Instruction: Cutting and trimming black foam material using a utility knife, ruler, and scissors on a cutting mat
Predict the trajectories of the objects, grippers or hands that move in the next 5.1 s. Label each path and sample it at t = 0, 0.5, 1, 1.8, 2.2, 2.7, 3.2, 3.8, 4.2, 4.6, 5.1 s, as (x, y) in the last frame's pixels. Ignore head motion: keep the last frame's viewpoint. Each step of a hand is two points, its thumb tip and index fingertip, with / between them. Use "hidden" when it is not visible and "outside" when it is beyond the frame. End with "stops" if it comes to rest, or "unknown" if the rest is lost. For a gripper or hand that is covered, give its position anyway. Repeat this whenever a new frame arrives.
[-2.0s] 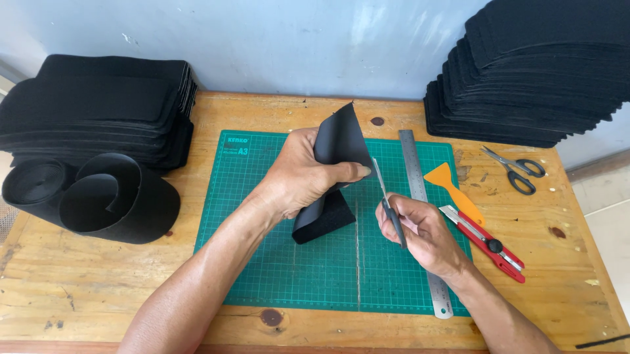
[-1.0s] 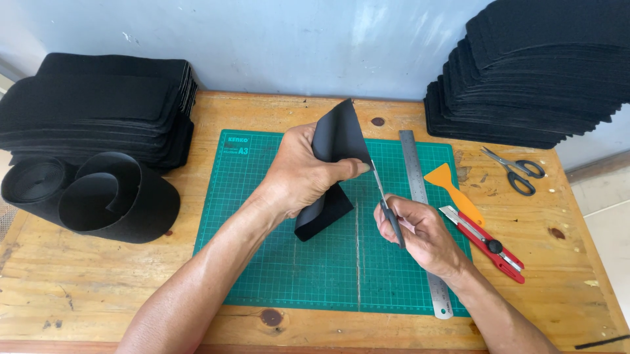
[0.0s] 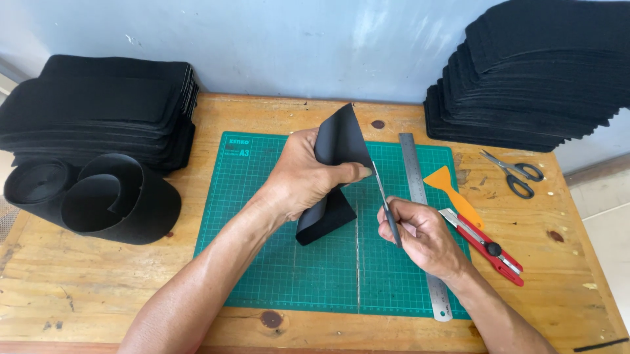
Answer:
black foam strip: (334, 176) (339, 180) (341, 184) (342, 185) (359, 204) (347, 186) (345, 188) (345, 190) (348, 193) (351, 195) (352, 196)
black-handled scissors: (387, 206) (389, 209) (388, 207) (390, 202) (425, 188) (409, 193) (391, 204) (392, 207) (392, 204) (395, 206) (397, 207)
left hand: (363, 170)/(357, 156) (370, 179)/(361, 165) (373, 184)/(366, 171) (371, 187)/(364, 172) (394, 202)/(385, 182) (376, 167)/(363, 157) (371, 169)/(360, 159) (369, 170)/(358, 162) (375, 170)/(365, 164) (380, 168)/(370, 166) (381, 170)/(372, 169)
right hand: (375, 225)/(387, 242) (376, 224)/(386, 239) (376, 224)/(385, 238) (380, 221)/(388, 236) (398, 206)/(404, 202) (401, 212)/(395, 216) (380, 225)/(387, 238) stops

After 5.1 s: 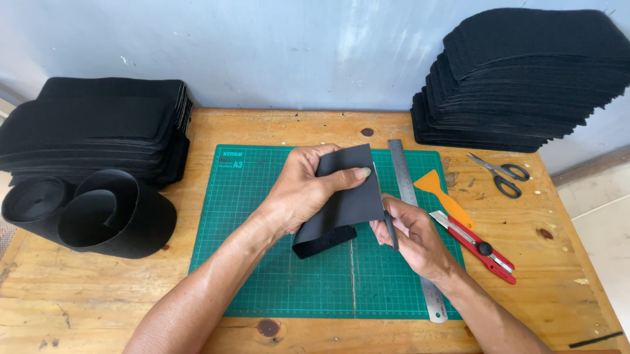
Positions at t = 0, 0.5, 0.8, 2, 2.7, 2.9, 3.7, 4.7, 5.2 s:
black foam strip: (341, 202) (344, 206) (338, 206) (343, 212) (343, 213) stops

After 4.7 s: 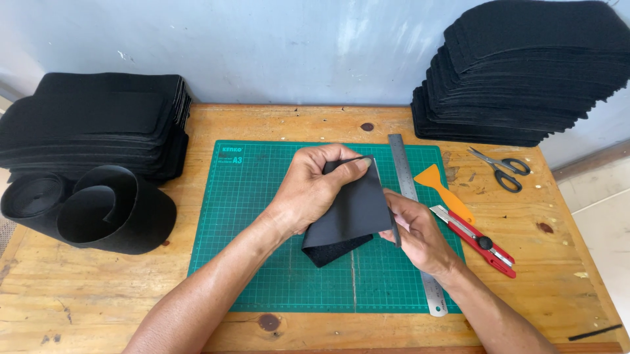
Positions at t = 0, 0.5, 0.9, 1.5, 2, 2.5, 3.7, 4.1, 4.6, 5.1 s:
black foam strip: (345, 210) (346, 211) (345, 212) (345, 212) (342, 209) (343, 209) (350, 219) (299, 166) (334, 194) (354, 203)
black-handled scissors: (389, 206) (386, 202) (385, 201) (386, 200) (385, 205) (384, 205) (401, 187) (516, 163) (499, 166) (436, 169)
left hand: (364, 162)/(367, 168) (364, 164)/(368, 169) (365, 165)/(369, 170) (362, 163)/(367, 168) (360, 161)/(364, 163) (361, 161)/(365, 164) (370, 176)/(371, 172) (296, 105)/(292, 102) (342, 152)/(337, 160) (355, 172)/(356, 176)
right hand: (371, 220)/(379, 237) (375, 216)/(387, 233) (375, 215)/(388, 232) (375, 216)/(387, 233) (369, 223)/(380, 237) (369, 222)/(382, 238) (386, 205)/(392, 201) (507, 168)/(475, 169) (476, 174)/(455, 168) (417, 182)/(425, 174)

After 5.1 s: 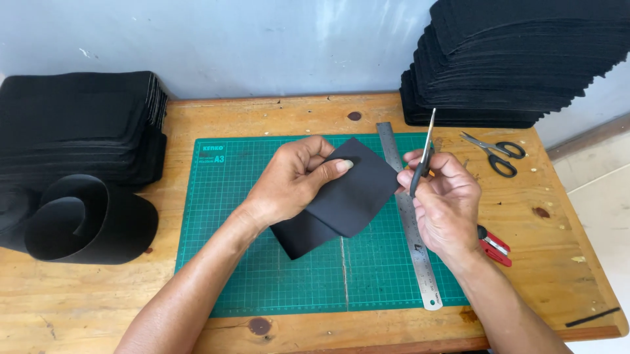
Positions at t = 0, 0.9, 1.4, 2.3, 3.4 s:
black foam strip: (340, 200) (355, 203) (346, 205) (324, 210) (315, 207)
black-handled scissors: (424, 159) (432, 152) (425, 152) (383, 175) (387, 184)
left hand: (338, 167)/(339, 171) (373, 201)/(370, 189) (324, 228)/(337, 191) (347, 171)/(334, 140) (333, 145)/(326, 142)
right hand: (405, 173)/(413, 165) (404, 168)/(425, 154) (411, 168)/(440, 139) (364, 200)/(387, 174) (378, 201)/(382, 217)

